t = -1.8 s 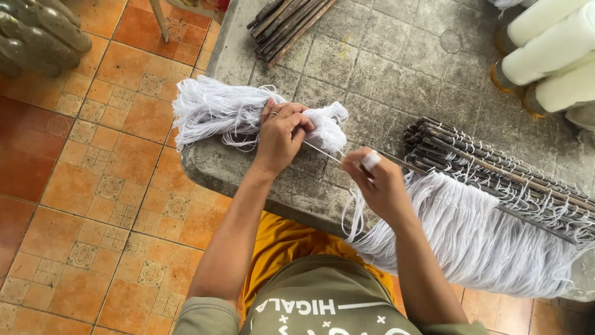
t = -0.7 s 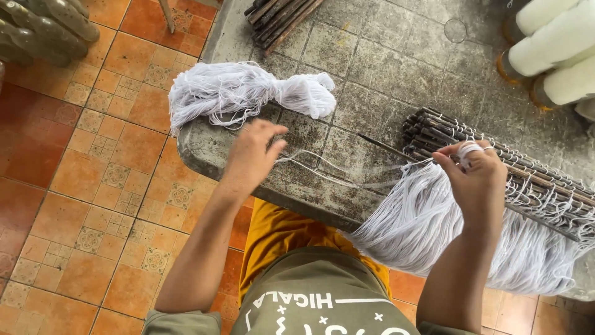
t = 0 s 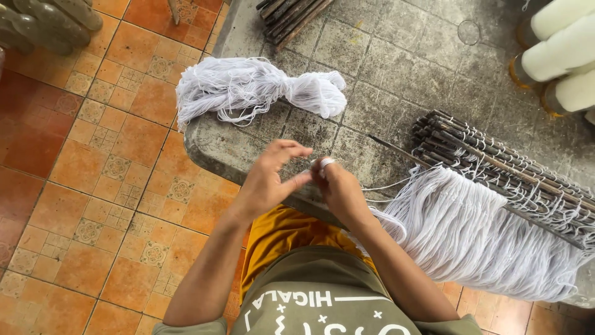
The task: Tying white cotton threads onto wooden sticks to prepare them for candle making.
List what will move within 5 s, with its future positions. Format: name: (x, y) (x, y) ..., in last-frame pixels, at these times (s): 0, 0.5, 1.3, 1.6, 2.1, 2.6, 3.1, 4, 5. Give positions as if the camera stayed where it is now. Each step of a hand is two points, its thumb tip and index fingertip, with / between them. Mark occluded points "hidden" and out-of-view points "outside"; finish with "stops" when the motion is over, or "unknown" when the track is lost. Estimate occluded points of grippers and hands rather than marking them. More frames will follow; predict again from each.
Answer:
small bunch of white cotton threads: (327, 167) (345, 177) (364, 176) (362, 173) (357, 175) (357, 177) (355, 178) (365, 181) (374, 190)
left hand: (307, 181)/(305, 162) (322, 152)/(334, 157) (343, 176)/(339, 184) (347, 178)/(341, 163) (341, 166)/(337, 177) (326, 152)/(338, 146) (337, 160)/(341, 165) (292, 152)/(292, 152) (360, 183)/(368, 179)
right hand: (309, 178)/(318, 173) (328, 176)/(330, 181) (339, 172)/(341, 170) (338, 171)/(341, 173) (332, 178)/(334, 181) (334, 179)/(335, 181) (331, 183)/(332, 185) (354, 195)/(357, 176) (359, 185)/(363, 179)

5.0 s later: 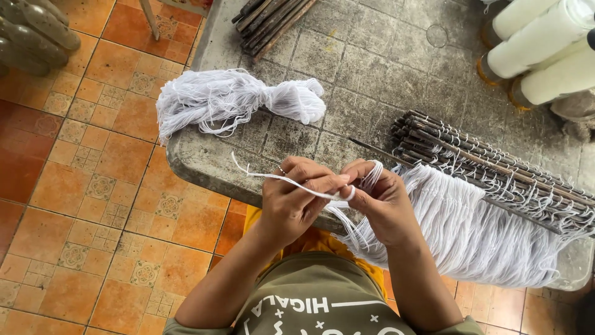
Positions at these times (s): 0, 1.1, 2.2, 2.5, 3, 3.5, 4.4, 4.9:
small bunch of white cotton threads: (353, 191) (351, 184) (354, 177) (354, 177) (356, 179) (362, 175) (354, 167) (349, 170)
left hand: (339, 185)/(345, 180) (348, 173)/(347, 172) (341, 165)/(334, 173) (335, 162)/(328, 169) (366, 186)/(353, 173) (345, 179)/(337, 166) (281, 125)/(287, 95) (276, 121)/(285, 96)
right hand: (339, 187)/(343, 181) (354, 166)/(346, 171) (341, 180)/(336, 165) (343, 186)/(343, 183) (384, 160)/(362, 145) (398, 146)/(389, 152) (337, 144)/(333, 140) (318, 104)/(327, 100)

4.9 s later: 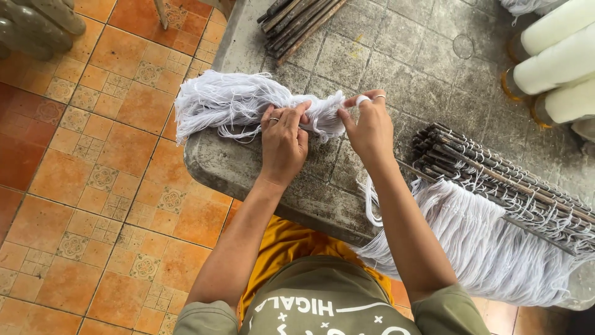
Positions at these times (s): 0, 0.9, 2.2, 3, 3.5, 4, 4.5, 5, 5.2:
small bunch of white cotton threads: (369, 181) (504, 321) (471, 179) (360, 184) (377, 184) (399, 182) (397, 191) (478, 176) (425, 180)
left hand: (298, 128)/(310, 103) (298, 119)/(315, 103) (304, 161)/(310, 154) (345, 172)/(355, 182) (360, 177)/(361, 182) (378, 199)/(373, 203) (383, 183)/(380, 185) (299, 173)/(303, 178) (289, 163)/(287, 165)
right hand: (342, 112)/(351, 108) (420, 265)/(415, 269) (463, 175)/(460, 170) (341, 201)/(347, 210) (355, 195)/(352, 192) (377, 183)/(371, 182) (362, 196)/(363, 195) (445, 159)/(448, 163) (402, 181)/(408, 183)

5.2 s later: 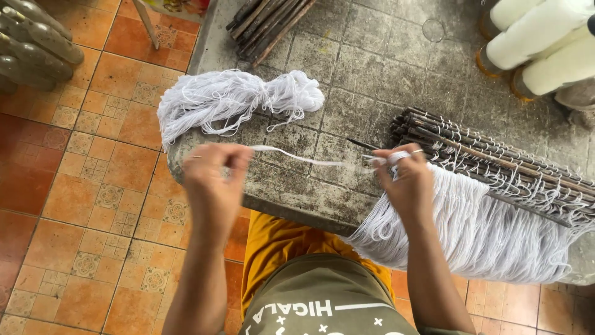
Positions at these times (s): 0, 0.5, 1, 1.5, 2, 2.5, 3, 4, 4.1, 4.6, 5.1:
small bunch of white cotton threads: (389, 160) (351, 158) (330, 159) (364, 187) (385, 169) (368, 177) (369, 170) (355, 183) (355, 183) (354, 181) (359, 179)
left hand: (252, 156)/(251, 158) (293, 175)/(294, 180) (298, 170)/(301, 170) (331, 189)/(330, 183) (363, 207)/(360, 206) (353, 170)/(352, 172) (355, 171)/(355, 170) (331, 160)/(331, 160) (327, 159)/(327, 162) (332, 175)/(332, 178) (338, 193)/(334, 196)
right hand: (373, 165)/(379, 167) (323, 158)/(322, 157) (310, 168)/(308, 162) (339, 196)/(339, 187) (356, 161)/(360, 159) (358, 178)/(360, 176) (362, 166)/(355, 170) (351, 170)/(345, 172) (346, 172)/(343, 173) (350, 175)/(338, 167) (339, 164)/(344, 167)

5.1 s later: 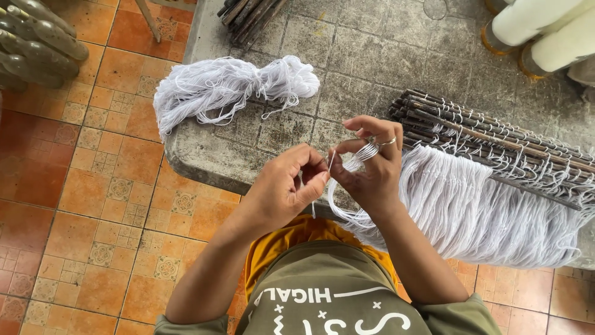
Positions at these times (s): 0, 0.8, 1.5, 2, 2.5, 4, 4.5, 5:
small bunch of white cotton threads: (351, 163) (347, 159) (350, 162) (321, 165) (320, 159) (408, 268) (412, 137) (325, 158)
left hand: (328, 177)/(325, 181) (348, 168)/(337, 161) (291, 144)/(302, 135) (266, 96)/(271, 78) (263, 102)/(269, 83) (270, 93)/(272, 86) (288, 143)/(305, 129) (301, 153)/(318, 157)
right hand: (332, 148)/(337, 151) (370, 135)/(352, 145) (467, 139)/(465, 152) (323, 126)/(320, 134) (303, 118)/(305, 116) (423, 267)/(410, 254) (407, 131)/(401, 129) (307, 174)/(322, 175)

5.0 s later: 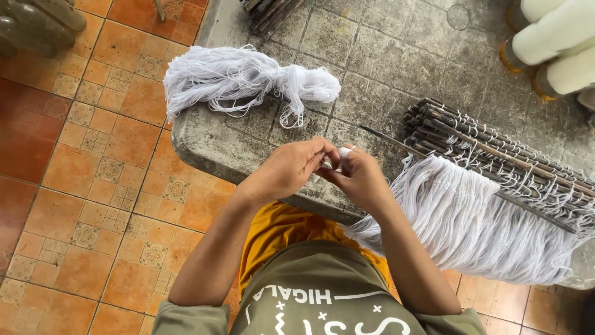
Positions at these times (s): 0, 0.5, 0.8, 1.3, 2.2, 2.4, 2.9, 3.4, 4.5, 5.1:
small bunch of white cotton threads: (342, 156) (354, 154) (340, 155) (351, 161) (362, 163) (362, 162) (364, 163) (366, 162) (473, 161) (403, 166)
left hand: (321, 149)/(337, 155) (279, 127)/(283, 120) (321, 151)/(329, 161) (334, 157)/(332, 163) (342, 167)/(342, 170) (339, 166)/(339, 168) (338, 165)/(339, 169) (338, 176)/(336, 181) (241, 139)/(247, 128) (208, 114)/(205, 117)
right hand: (321, 172)/(336, 174) (332, 150)/(334, 154) (326, 159)/(329, 162) (340, 154)/(331, 152) (346, 160)/(339, 159) (346, 158)/(339, 157) (348, 161)/(341, 157) (350, 160)/(345, 157) (517, 152)/(525, 154) (395, 177)/(397, 163)

